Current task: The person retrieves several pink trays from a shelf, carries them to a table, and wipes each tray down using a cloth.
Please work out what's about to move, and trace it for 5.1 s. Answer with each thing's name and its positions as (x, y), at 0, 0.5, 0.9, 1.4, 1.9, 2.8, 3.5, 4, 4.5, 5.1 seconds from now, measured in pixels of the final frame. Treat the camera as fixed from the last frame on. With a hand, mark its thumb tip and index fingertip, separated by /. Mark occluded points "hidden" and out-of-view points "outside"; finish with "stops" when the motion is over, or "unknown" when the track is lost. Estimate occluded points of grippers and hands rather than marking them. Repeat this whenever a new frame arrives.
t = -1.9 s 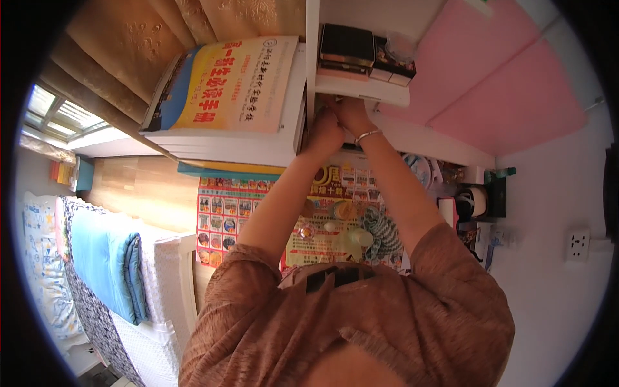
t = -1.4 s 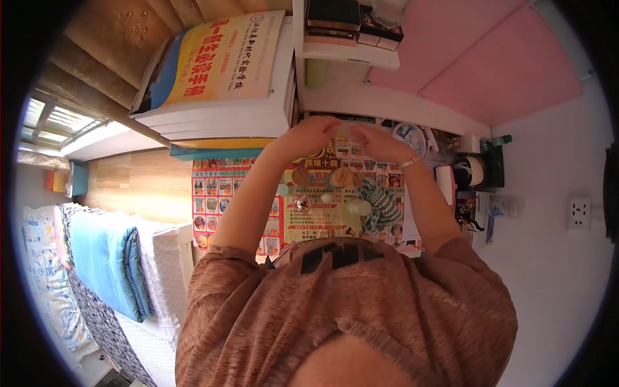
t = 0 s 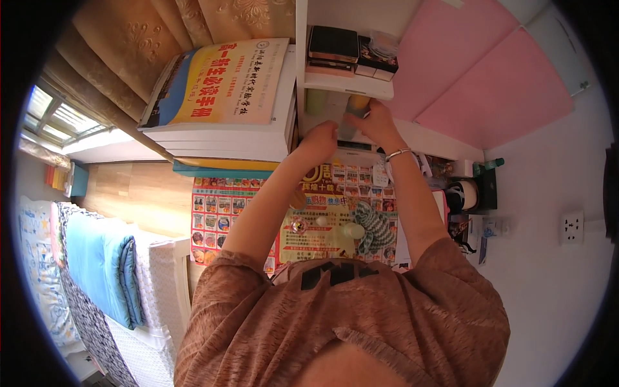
gray bottle with gold cap: (353, 117) (359, 109) stops
pale blue bottle with tan cap: (298, 200) (298, 200) (298, 200) (299, 201) (322, 164) (329, 104) stops
clear glass perfume bottle: (298, 225) (298, 225) (298, 225) (298, 225) (298, 225) (298, 225) (298, 225) (298, 225) (295, 222) (313, 192)
left hand: (333, 133)/(336, 126) (347, 127)/(344, 123) (337, 131)/(338, 123) (289, 189)/(299, 177) (302, 178)/(306, 166) (331, 133)/(331, 121) (330, 148)/(335, 141) (286, 208)/(291, 198) (291, 224)/(292, 205) (302, 213)/(303, 195)
right hand: (347, 117)/(356, 104) (359, 99)/(368, 88) (366, 104)/(381, 93) (307, 214)/(296, 192) (322, 182)/(324, 168) (329, 98)/(338, 86) (338, 113)/(349, 103) (313, 236)/(312, 206) (301, 227)/(304, 212) (316, 200)/(317, 180)

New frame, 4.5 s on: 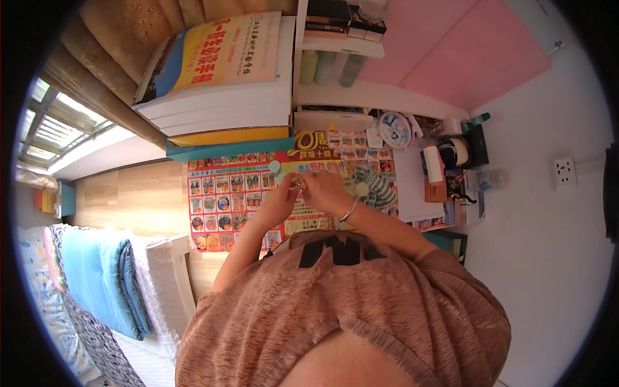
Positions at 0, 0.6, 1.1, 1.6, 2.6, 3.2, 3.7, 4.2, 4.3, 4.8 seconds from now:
clear glass perfume bottle: (301, 184) (315, 154) stops
yellow-green bottle with cream cap: (358, 190) (358, 190) (358, 190) (365, 170) (339, 77) (336, 80) (337, 79) (338, 79) (338, 78) (339, 71)
left hand: (294, 190)/(293, 173) (305, 177)/(303, 161) (326, 194)/(327, 177) (342, 194)/(345, 182) (344, 107)/(340, 94) (346, 106)/(336, 94) (345, 106)/(338, 94) (344, 100)/(340, 88) (343, 99)/(339, 89) (327, 117)/(329, 110)
right hand: (304, 193)/(306, 177) (316, 165)/(314, 146) (371, 193)/(362, 179) (362, 178)/(364, 164) (340, 84)/(348, 75) (346, 79)/(360, 63) (345, 78)/(361, 65) (348, 79)/(363, 69) (348, 80)/(363, 70) (342, 130)/(342, 115)

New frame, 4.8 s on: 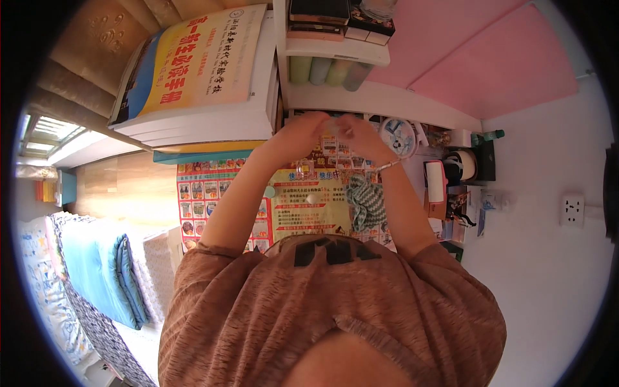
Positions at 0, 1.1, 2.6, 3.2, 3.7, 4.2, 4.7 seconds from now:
clear glass perfume bottle: (305, 169) (387, 89) (376, 78) stops
small bottle with mint cap: (270, 192) hidden (266, 192) (311, 104) (298, 81) stops
left hand: (321, 127)/(324, 117) (356, 133)/(356, 118) (271, 201)/(270, 186) (304, 144)/(300, 126) (302, 123)/(300, 110) (283, 203)/(282, 206) (277, 191)/(267, 172)
right hand: (339, 138)/(341, 120) (379, 95)/(392, 82) (276, 197)/(279, 191) (308, 106)/(316, 95) (296, 87)/(305, 77) (292, 178)/(287, 159) (276, 187)/(271, 173)

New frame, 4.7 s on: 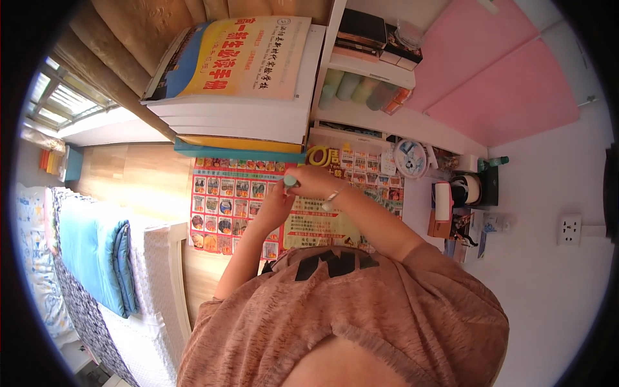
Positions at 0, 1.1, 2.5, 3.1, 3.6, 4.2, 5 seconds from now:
stack of pink trays: (488, 79) (488, 79) (488, 79) (488, 79) (483, 68) (496, 79) (517, 92)
small bottle with mint cap: (290, 181) (340, 96) stops
left hand: (293, 195)/(286, 176) (319, 167)/(320, 157) (358, 149)/(358, 138) (449, 62)/(442, 28) (450, 33)/(432, 7) (485, 57)/(465, 24) (498, 93)/(489, 71)
right hand: (292, 191)/(289, 178) (342, 143)/(346, 127) (364, 122)/(367, 114) (543, 131)/(540, 136) (537, 117)/(535, 126) (531, 109)/(537, 122) (560, 71)/(559, 63)

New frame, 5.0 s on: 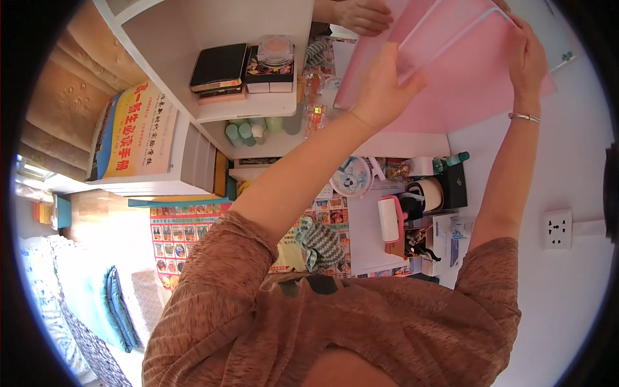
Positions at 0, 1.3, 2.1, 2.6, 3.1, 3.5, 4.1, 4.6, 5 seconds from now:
stack of pink trays: (450, 73) outside (192, 253) (206, 276) (201, 276) (191, 283) (154, 313) (135, 362) outside
green striped cloth: (319, 244) (319, 244) (319, 244) (319, 244) (305, 264) (294, 278) (220, 293) (127, 344) (124, 376)
left hand: (424, 81)/(405, 55) (161, 328)/(158, 302) (134, 293)/(131, 280) (154, 307)/(151, 297) (147, 305)/(144, 295) (142, 313)/(139, 307) (146, 357)/(142, 352) outside outside

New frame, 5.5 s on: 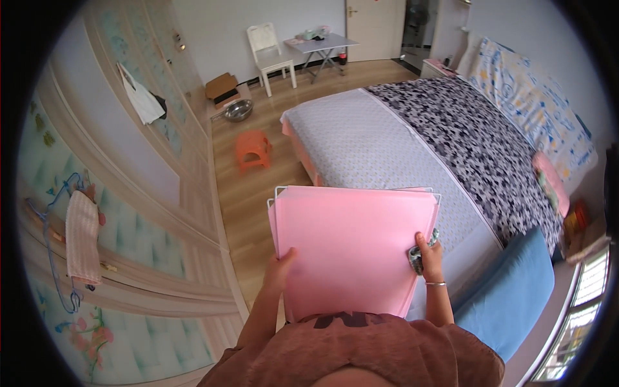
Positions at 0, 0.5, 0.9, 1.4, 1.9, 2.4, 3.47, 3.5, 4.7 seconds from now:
stack of pink trays: (350, 252) (304, 168) (287, 120) (276, 96) (274, 78) (271, 70) (298, 54) (299, 54) (316, 54)
green striped cloth: (421, 253) (344, 149) (319, 102) (302, 79) (292, 64) (288, 58) (305, 45) (305, 45) (322, 43)
left hand: (293, 247)/(296, 250) (262, 173)/(266, 181) (255, 125)/(257, 133) (250, 100)/(252, 109) (253, 84)/(252, 90) (252, 75)/(252, 81) (283, 55)/(283, 57) (284, 55)/(284, 57) (304, 53)/(306, 52)
right hand: (418, 234)/(417, 233) (350, 146)/(356, 151) (327, 104)/(331, 110) (309, 84)/(313, 90) (302, 69)/(307, 74) (294, 63)/(300, 67) (313, 53)/(318, 56) (313, 53)/(319, 56) (319, 56)/(324, 56)

